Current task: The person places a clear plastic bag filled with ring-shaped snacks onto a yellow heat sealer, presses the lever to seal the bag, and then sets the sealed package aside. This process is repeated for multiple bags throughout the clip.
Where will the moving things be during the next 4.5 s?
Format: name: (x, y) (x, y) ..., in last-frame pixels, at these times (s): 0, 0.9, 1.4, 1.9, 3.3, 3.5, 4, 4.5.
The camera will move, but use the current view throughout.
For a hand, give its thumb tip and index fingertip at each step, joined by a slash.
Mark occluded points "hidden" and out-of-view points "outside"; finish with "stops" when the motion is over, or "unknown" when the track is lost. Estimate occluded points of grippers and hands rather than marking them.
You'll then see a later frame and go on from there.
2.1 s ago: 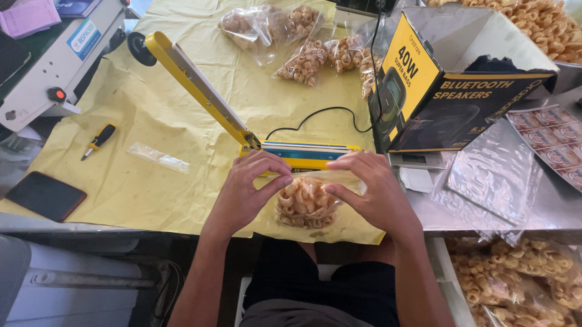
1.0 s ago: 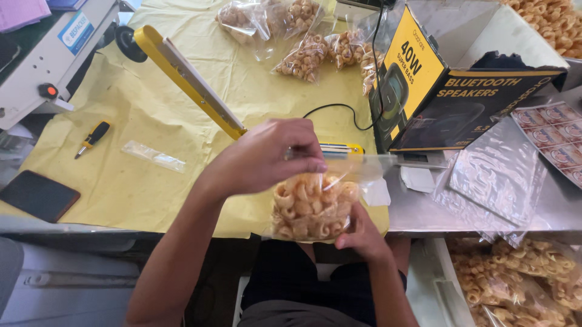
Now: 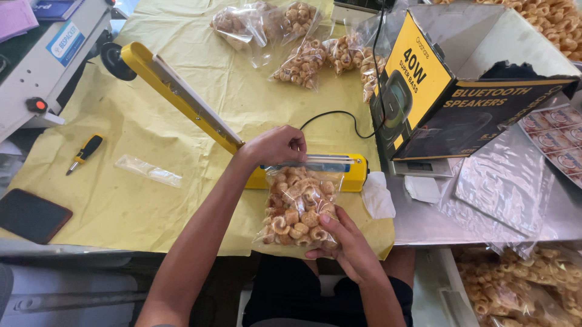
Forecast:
clear bag of ring snacks: (301, 206) (300, 205) (300, 205) (302, 204) (318, 211) stops
yellow heat sealer lever arm: (185, 100) (185, 100) (185, 100) (185, 100) (301, 152) (295, 152) (290, 153) (296, 151)
left hand: (305, 160)/(300, 154) (292, 156)/(288, 152) (295, 158)/(291, 149) (128, 63)/(111, 49) (384, 148)/(375, 149) (385, 142)/(373, 148) (381, 152)/(367, 163) (380, 152)/(369, 165)
right hand: (325, 215)/(318, 203) (323, 211)/(317, 200) (325, 211)/(319, 199) (329, 207)/(320, 197) (349, 203)/(327, 199) stops

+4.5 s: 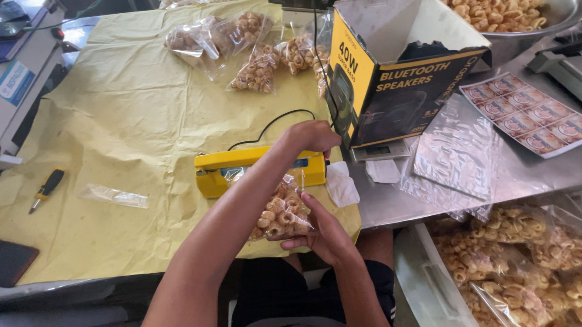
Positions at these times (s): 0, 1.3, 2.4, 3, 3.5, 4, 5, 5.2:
clear bag of ring snacks: (278, 207) (281, 203) (269, 204) (267, 201) (268, 201) (267, 205) stops
yellow heat sealer lever arm: (259, 155) (269, 153) (224, 115) (126, 118) stops
left hand: (335, 144)/(327, 158) (336, 149)/(334, 153) (228, 53)/(248, 59) (177, 109)/(192, 96) (229, 155)/(241, 140) (248, 161)/(258, 149) (297, 157)/(306, 150) (298, 156)/(307, 146)

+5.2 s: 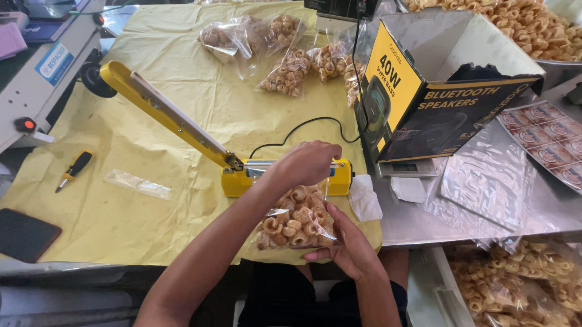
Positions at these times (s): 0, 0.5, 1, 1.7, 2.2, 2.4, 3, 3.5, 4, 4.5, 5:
clear bag of ring snacks: (295, 215) (294, 210) (293, 211) (291, 213) (291, 214) (292, 215) (299, 209) (289, 201) (302, 229) stops
left hand: (327, 167)/(336, 157) (283, 151)/(298, 145) (253, 157)/(253, 160) (246, 160)/(249, 162) (255, 163)/(253, 165) (261, 164)/(261, 162) (263, 161)/(259, 160) (253, 177)/(233, 166) (276, 194)/(282, 189) (271, 194)/(280, 195) (277, 197)/(283, 195)
right hand: (334, 207)/(313, 204) (336, 208)/(313, 204) (331, 208)/(312, 206) (329, 211)/(308, 211) (320, 220)/(307, 211) (319, 222)/(308, 211) (319, 234)/(318, 205) (315, 203)/(315, 189) (335, 190)/(330, 190) (334, 192)/(328, 194) (323, 204)/(350, 176)

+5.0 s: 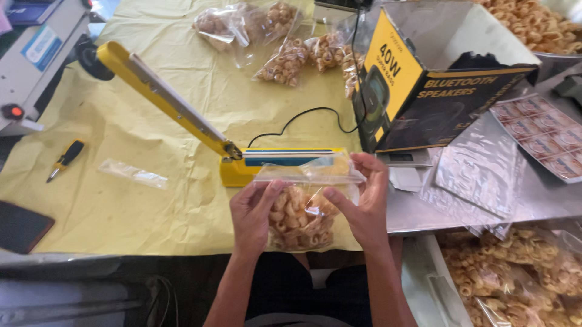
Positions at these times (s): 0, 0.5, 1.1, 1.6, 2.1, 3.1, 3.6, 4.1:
clear bag of ring snacks: (301, 213) (300, 232) (355, 282) (557, 277) hidden hidden hidden hidden
clear bag of ring snacks: (284, 62) (284, 62) (284, 62) (284, 62) (284, 62) (282, 27) (305, 61) (299, 151)
left hand: (278, 184)/(284, 182) (281, 206)/(285, 200) (340, 237)/(347, 242) (321, 242)/(327, 237) (295, 75)/(293, 76) (266, 22)/(267, 24) (270, 107)/(270, 100) (262, 199)/(249, 178)
right hand: (325, 190)/(351, 161) (342, 216)/(346, 213) (354, 325)/(363, 279) (529, 305)/(513, 297) (382, 220)/(378, 223) (382, 208)/(380, 213) (334, 175)/(349, 138) (296, 179)/(309, 152)

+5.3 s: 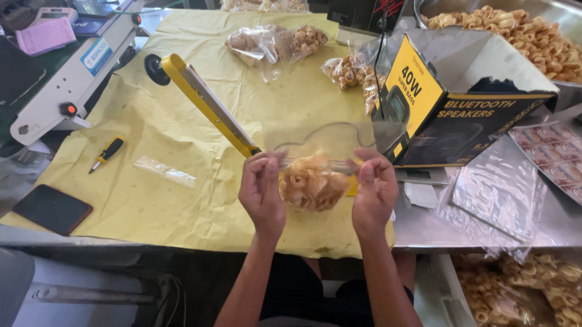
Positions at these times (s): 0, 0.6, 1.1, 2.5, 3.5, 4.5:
clear bag of ring snacks: (314, 180) (315, 189) (310, 196) (308, 202) stops
left hand: (273, 167)/(274, 164) (290, 172)/(289, 160) (294, 174)/(295, 171) (280, 180)/(282, 167) (281, 192)/(276, 170) (304, 194)/(296, 190)
right hand: (367, 167)/(364, 167) (352, 173)/(356, 166) (333, 183)/(334, 177) (350, 180)/(359, 165) (350, 185)/(351, 177) (327, 197)/(332, 183)

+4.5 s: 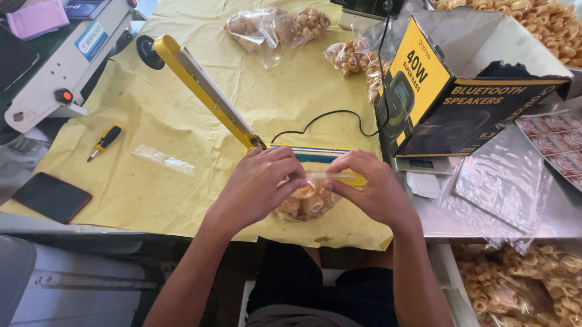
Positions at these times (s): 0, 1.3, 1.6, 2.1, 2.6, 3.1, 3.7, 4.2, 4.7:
yellow heat sealer lever arm: (207, 92) (207, 92) (207, 92) (207, 92) (207, 92) (207, 92) (296, 117) (315, 146) (310, 147)
left hand: (304, 184)/(296, 181) (309, 153)/(308, 146) (321, 152)/(318, 147) (313, 154)/(314, 147) (296, 152)/(296, 147) (178, 51)/(171, 38) (363, 69)/(366, 71) (393, 147)/(386, 144) (385, 149)/(379, 156)
right hand: (327, 188)/(333, 173) (331, 208)/(324, 197) (331, 203)/(322, 195) (334, 203)/(322, 196) (334, 201)/(321, 196) (334, 197)/(321, 192) (336, 195)/(320, 192) (338, 198)/(320, 197) (342, 196)/(324, 196)

